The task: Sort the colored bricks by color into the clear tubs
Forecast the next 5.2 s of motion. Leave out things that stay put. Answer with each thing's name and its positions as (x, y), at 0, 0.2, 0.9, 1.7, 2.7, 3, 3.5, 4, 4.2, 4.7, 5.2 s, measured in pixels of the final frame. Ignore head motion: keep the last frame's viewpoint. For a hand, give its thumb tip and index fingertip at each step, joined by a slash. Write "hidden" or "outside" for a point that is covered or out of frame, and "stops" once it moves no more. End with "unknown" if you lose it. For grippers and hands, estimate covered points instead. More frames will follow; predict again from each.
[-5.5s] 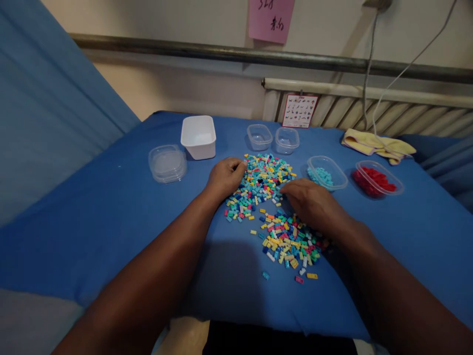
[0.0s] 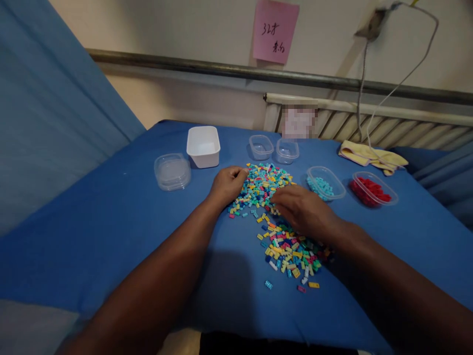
right hand: (276, 208)/(269, 208) (269, 232)/(259, 232) (284, 223)/(277, 219) (293, 220)/(276, 213) (278, 213)/(271, 214) (278, 214)/(272, 215) (269, 214)/(268, 218) (268, 210)/(268, 214) (296, 192)/(293, 193) (320, 184)/(315, 183) (280, 203)/(277, 205)

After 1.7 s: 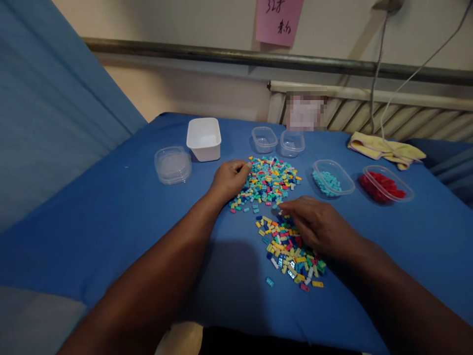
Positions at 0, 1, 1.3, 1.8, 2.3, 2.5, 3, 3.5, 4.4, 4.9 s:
left hand: (251, 166)/(243, 179) (251, 165)/(244, 179) (251, 166)/(245, 179) (250, 165)/(247, 177) (248, 163)/(248, 170) (248, 164)/(248, 170) (250, 165)/(249, 172) (253, 184)/(256, 186) (254, 207)/(265, 209) (259, 199)/(270, 198)
right hand: (296, 216)/(278, 209) (280, 208)/(273, 209) (280, 210)/(274, 210) (271, 210)/(270, 213) (270, 205)/(270, 209) (300, 187)/(297, 188) (327, 178)/(321, 177) (283, 198)/(280, 200) (345, 175)/(335, 169) (282, 201)/(274, 200)

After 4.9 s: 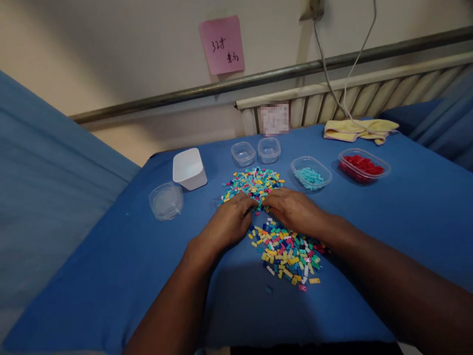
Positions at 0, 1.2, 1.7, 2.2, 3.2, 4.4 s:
left hand: (249, 213)/(260, 209) (250, 220)/(258, 217) (253, 216)/(258, 218) (253, 219)/(254, 225) (256, 207)/(262, 206) (252, 218)/(257, 215)
right hand: (271, 209)/(264, 209) (281, 207)/(277, 212) (310, 173)/(299, 168) (304, 180)/(294, 178) (282, 221)/(274, 222) (288, 200)/(280, 196)

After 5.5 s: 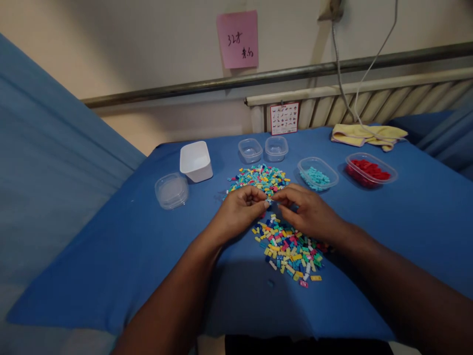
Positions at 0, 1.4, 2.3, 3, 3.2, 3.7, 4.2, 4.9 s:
left hand: (270, 205)/(266, 203) (263, 216)/(264, 212) (265, 220)/(268, 218) (265, 205)/(268, 206) (271, 200)/(269, 201) (274, 197)/(271, 196) (278, 199)/(278, 194) (246, 174)/(251, 177)
right hand: (280, 208)/(271, 203) (285, 200)/(272, 196) (283, 210)/(274, 212) (284, 198)/(282, 202) (282, 202)/(278, 202) (312, 170)/(307, 165) (275, 205)/(271, 202) (309, 180)/(302, 178)

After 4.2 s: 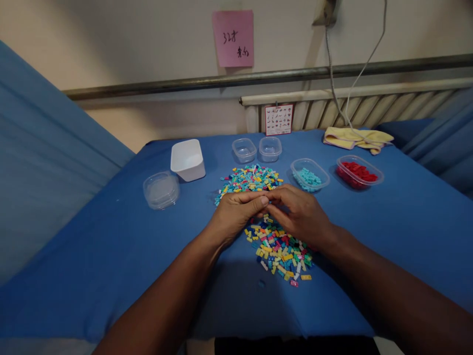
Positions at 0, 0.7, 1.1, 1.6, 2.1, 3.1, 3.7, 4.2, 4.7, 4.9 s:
pile of mixed colored bricks: (283, 249) (283, 249) (292, 248) (271, 255) (276, 250) (274, 256) (262, 251) stops
pile of mixed bricks rich in light blue: (251, 180) (251, 180) (251, 180) (251, 180) (260, 184) (266, 189) (261, 185) (253, 183) stops
left hand: (271, 199)/(271, 195) (239, 174)/(244, 178) (284, 259)/(274, 213) (262, 259)/(256, 221) (253, 203)/(252, 183) (256, 197)/(257, 177) (247, 198)/(251, 186) (257, 198)/(262, 186) (261, 210)/(265, 213) (261, 216)/(271, 215)
right hand: (268, 206)/(263, 202) (301, 181)/(294, 179) (301, 229)/(290, 207) (265, 250)/(256, 224) (268, 254)/(252, 223) (301, 319)/(262, 252) (253, 243)/(244, 217) (266, 220)/(261, 197) (306, 186)/(302, 180) (305, 184)/(301, 179)

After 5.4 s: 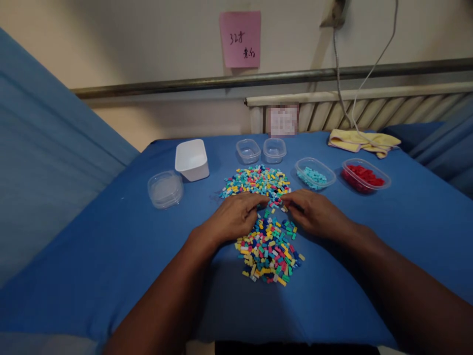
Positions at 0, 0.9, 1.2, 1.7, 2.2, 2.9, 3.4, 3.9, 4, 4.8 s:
left hand: (254, 211)/(271, 205) (247, 208)/(265, 202) (249, 212)/(266, 210) (247, 215)/(265, 214) (222, 179)/(229, 172) (215, 170)/(214, 164) (210, 165)/(222, 166) (222, 168)/(227, 173) (223, 169)/(227, 173) (225, 173)/(229, 174)
right hand: (288, 208)/(280, 205) (286, 220)/(265, 209) (282, 224)/(260, 214) (291, 205)/(278, 201) (275, 212)/(272, 209) (280, 212)/(278, 214) (288, 204)/(281, 205) (321, 173)/(315, 169) (315, 177)/(308, 174) (295, 202)/(286, 200)

